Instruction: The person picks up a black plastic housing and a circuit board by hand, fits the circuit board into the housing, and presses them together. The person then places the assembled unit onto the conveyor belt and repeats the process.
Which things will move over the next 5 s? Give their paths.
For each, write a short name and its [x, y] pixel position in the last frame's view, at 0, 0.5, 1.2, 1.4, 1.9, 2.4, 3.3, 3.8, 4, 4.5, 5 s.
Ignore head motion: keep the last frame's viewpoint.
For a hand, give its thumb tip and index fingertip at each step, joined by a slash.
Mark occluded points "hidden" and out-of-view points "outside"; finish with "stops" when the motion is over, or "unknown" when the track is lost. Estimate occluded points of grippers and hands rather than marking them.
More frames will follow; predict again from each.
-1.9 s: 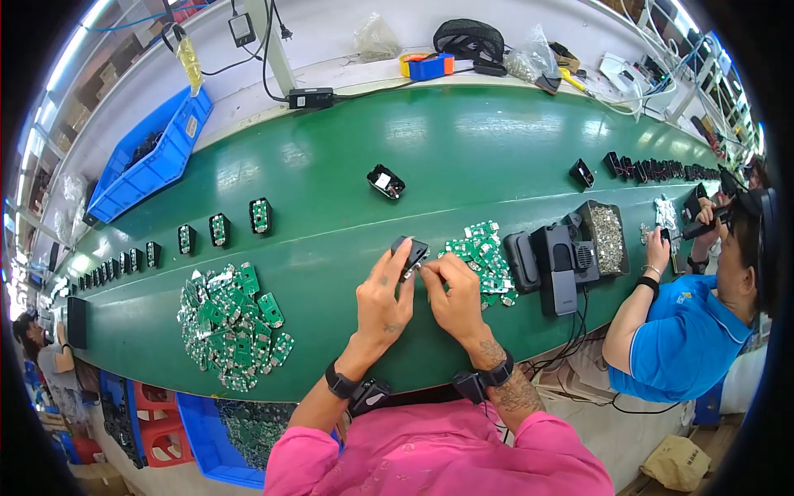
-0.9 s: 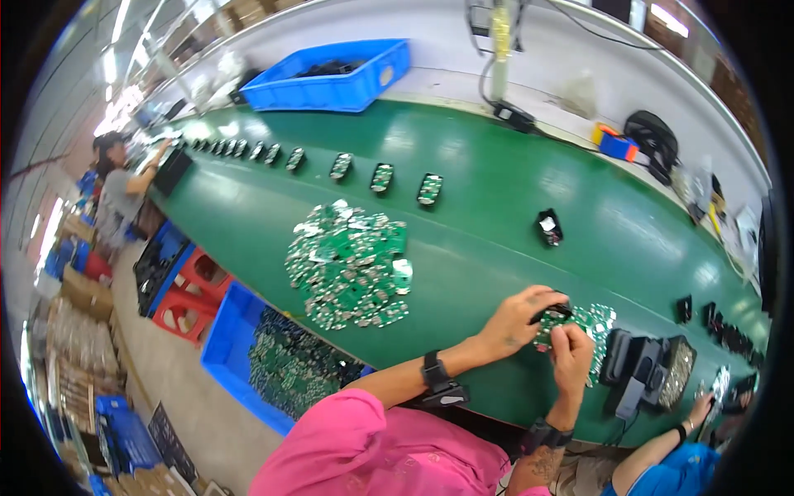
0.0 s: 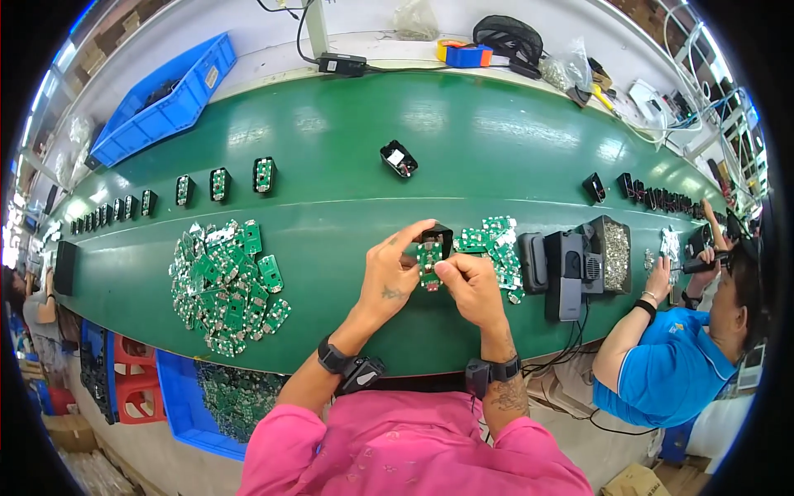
black plastic housing: [435, 248] [440, 246] [436, 253] [425, 246] [313, 165] [292, 160] stops
green circuit board: [429, 262] [440, 250] [436, 252] [425, 245] [313, 163] [291, 157] stops
black plastic housing: [398, 159] [398, 159] [398, 159] [398, 159] [398, 159] [366, 160] [406, 201] [414, 219] [403, 210] [406, 210] [414, 200]
green circuit board: hidden hidden hidden hidden hidden [454, 231] [419, 247] [446, 225] [443, 210] [420, 218] [416, 217]
left hand: [417, 261]/[429, 220] [419, 256]/[429, 219] [424, 247]/[428, 230] [409, 235]/[413, 216] [299, 158]/[283, 142] [394, 171]/[367, 138] [423, 241]/[424, 217] [433, 242]/[434, 236] [420, 228]/[422, 231] [408, 225]/[413, 215] [417, 234]/[408, 190]
right hand: [436, 266]/[438, 277] [444, 249]/[451, 264] [438, 251]/[439, 227] [426, 242]/[430, 218] [430, 253]/[433, 236] [459, 245]/[463, 226] [423, 240]/[415, 240] [457, 204]/[449, 211] [465, 191]/[457, 199] [430, 214]/[429, 208] [427, 218]/[427, 205]

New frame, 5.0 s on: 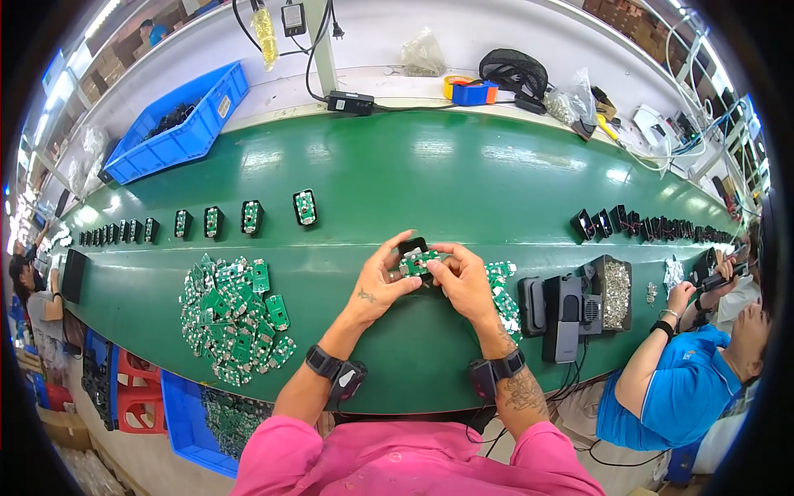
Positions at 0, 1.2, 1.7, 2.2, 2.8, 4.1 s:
black plastic housing: [414, 257] [405, 259] [410, 259] [407, 260] [403, 264] [379, 270]
right hand: [430, 264]/[430, 250] [430, 266]/[432, 262] [427, 276]/[430, 275] [424, 279]/[428, 278] [425, 281]/[427, 280] [445, 252]/[445, 255]

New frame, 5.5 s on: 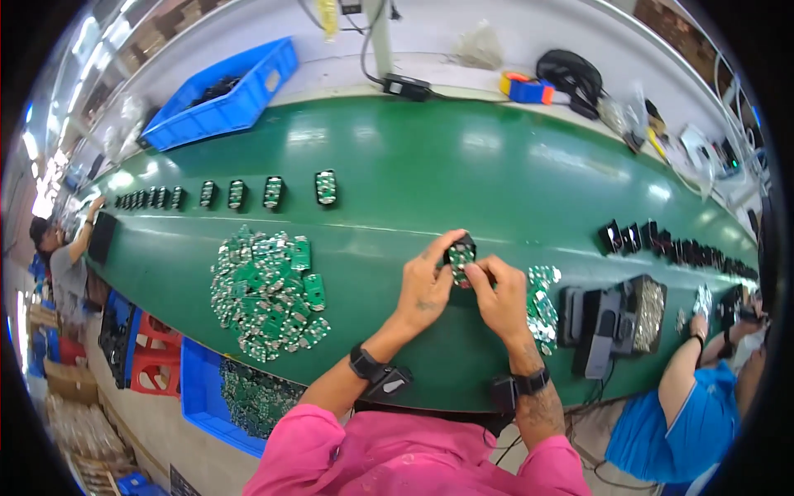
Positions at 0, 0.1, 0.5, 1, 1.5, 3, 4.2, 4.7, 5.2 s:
black plastic housing: [460, 258] [460, 260] [458, 263] [463, 269] [466, 270] [344, 186] stops
green circuit board: [462, 262] [461, 262] [458, 263] [463, 267] [466, 270] [343, 184] stops
green circuit board: hidden hidden hidden hidden hidden hidden [479, 280] [489, 284] [499, 288]
left hand: [446, 268]/[457, 230] [447, 269]/[459, 233] [454, 257]/[457, 239] [456, 261]/[463, 245] [458, 263]/[467, 247] [429, 209]/[435, 202] [470, 255]/[477, 253] [473, 261]/[465, 272] [481, 297]/[475, 301]
right hand: [471, 267]/[474, 274] [472, 265]/[475, 272] [469, 271]/[479, 276] [470, 267]/[473, 236] [471, 268]/[471, 238] [473, 262]/[470, 276] [503, 254]/[491, 267] [484, 276]/[478, 288] [479, 303]/[476, 308]

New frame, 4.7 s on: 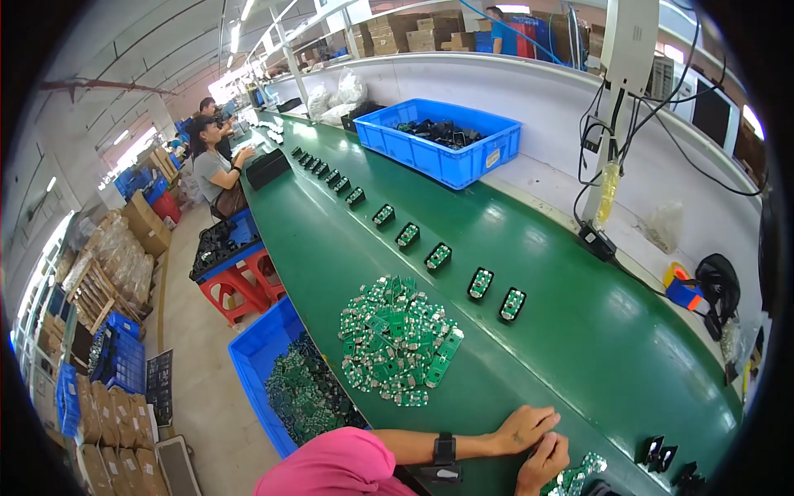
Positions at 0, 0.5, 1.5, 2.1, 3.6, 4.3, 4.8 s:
black plastic housing: [650, 450] [650, 450] [645, 443] [575, 429] [570, 414] [567, 412] [579, 415]
green circuit board: [555, 445] [559, 452] [559, 452] hidden [587, 429] [570, 429] [572, 426]
left hand: [556, 419]/[544, 423] [541, 449]/[534, 448] [579, 417]/[567, 423] [573, 445]/[596, 409] [573, 433]/[564, 433] [560, 435]/[573, 424] [562, 438]/[587, 402]
right hand: [555, 435]/[543, 440] [537, 453]/[531, 455] [644, 446]/[661, 434] [580, 437]/[608, 419] [602, 432]/[605, 425] [580, 432]/[586, 426] [578, 429]/[590, 425]

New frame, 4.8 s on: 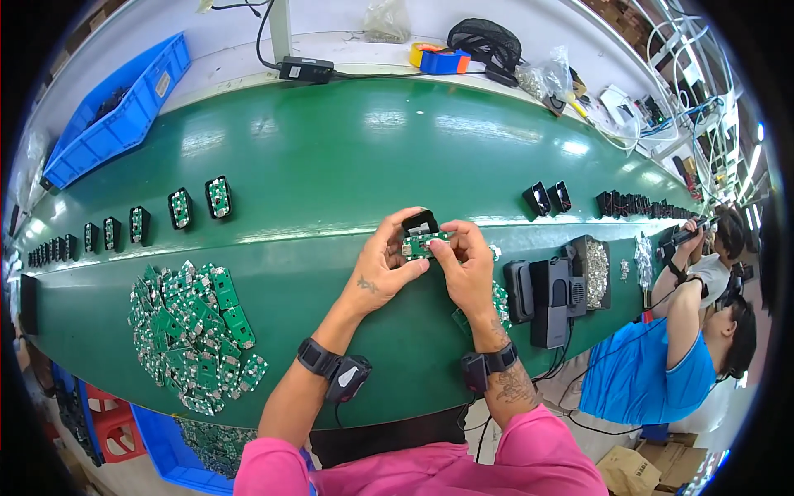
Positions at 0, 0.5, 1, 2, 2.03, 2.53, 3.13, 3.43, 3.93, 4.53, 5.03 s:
black plastic housing: [419, 231] [424, 244] [422, 237] [415, 225] [416, 226] [419, 229] [432, 235] [440, 235] [432, 244] [429, 243] [425, 239]
left hand: [427, 264]/[417, 211] [424, 257]/[423, 223] [422, 253]/[422, 216] [412, 246]/[413, 211] [412, 247]/[414, 213] [409, 250]/[422, 223] [402, 244]/[395, 207] [411, 259]/[402, 208] [401, 256]/[403, 220] [401, 248]/[398, 211] [390, 246]/[399, 204]
right hand: [434, 242]/[443, 229] [429, 251]/[430, 241] [428, 252]/[427, 240] [430, 247]/[432, 245] [429, 249]/[431, 247] [425, 254]/[428, 254] [423, 245]/[433, 236] [426, 240]/[432, 240] [419, 241]/[417, 255] [411, 258]/[409, 269] [418, 251]/[421, 262]

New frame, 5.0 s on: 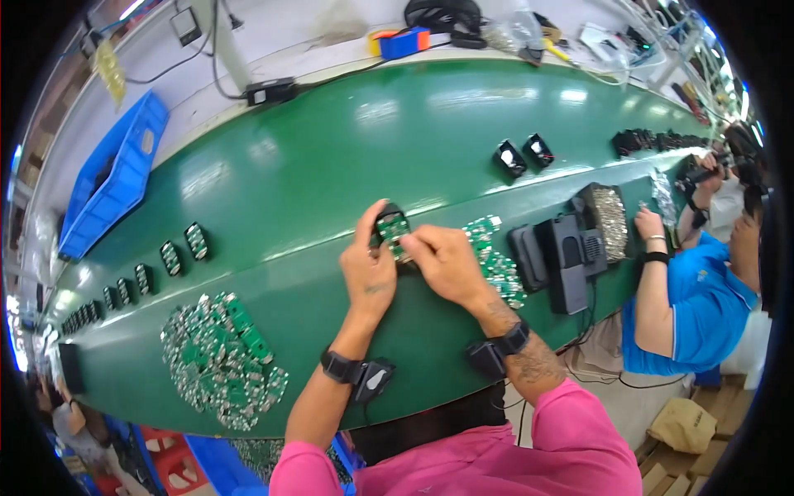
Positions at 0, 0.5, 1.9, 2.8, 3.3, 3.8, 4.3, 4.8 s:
black plastic housing: [391, 229] [390, 236] [289, 226] [231, 244] stops
green circuit board: [395, 234] [391, 233] [288, 224] [230, 242] stops
black plastic housing: [510, 159] [510, 159] [510, 159] [472, 165] [375, 237] [380, 232] stops
green circuit board: hidden hidden hidden hidden hidden [507, 251] [386, 244] [400, 239]
left hand: [378, 241]/[374, 198] [385, 231]/[384, 208] [356, 241]/[367, 249] [405, 241]/[369, 197] [395, 247]/[386, 214] [391, 226]/[401, 219] [396, 247]/[402, 220] [394, 249]/[403, 224]
right hand: [403, 240]/[411, 250] [403, 239]/[417, 251] [328, 199]/[326, 182] [473, 186]/[482, 150] [473, 229]/[481, 214] [504, 259]/[509, 244] [404, 245]/[385, 231] [410, 233]/[410, 219]

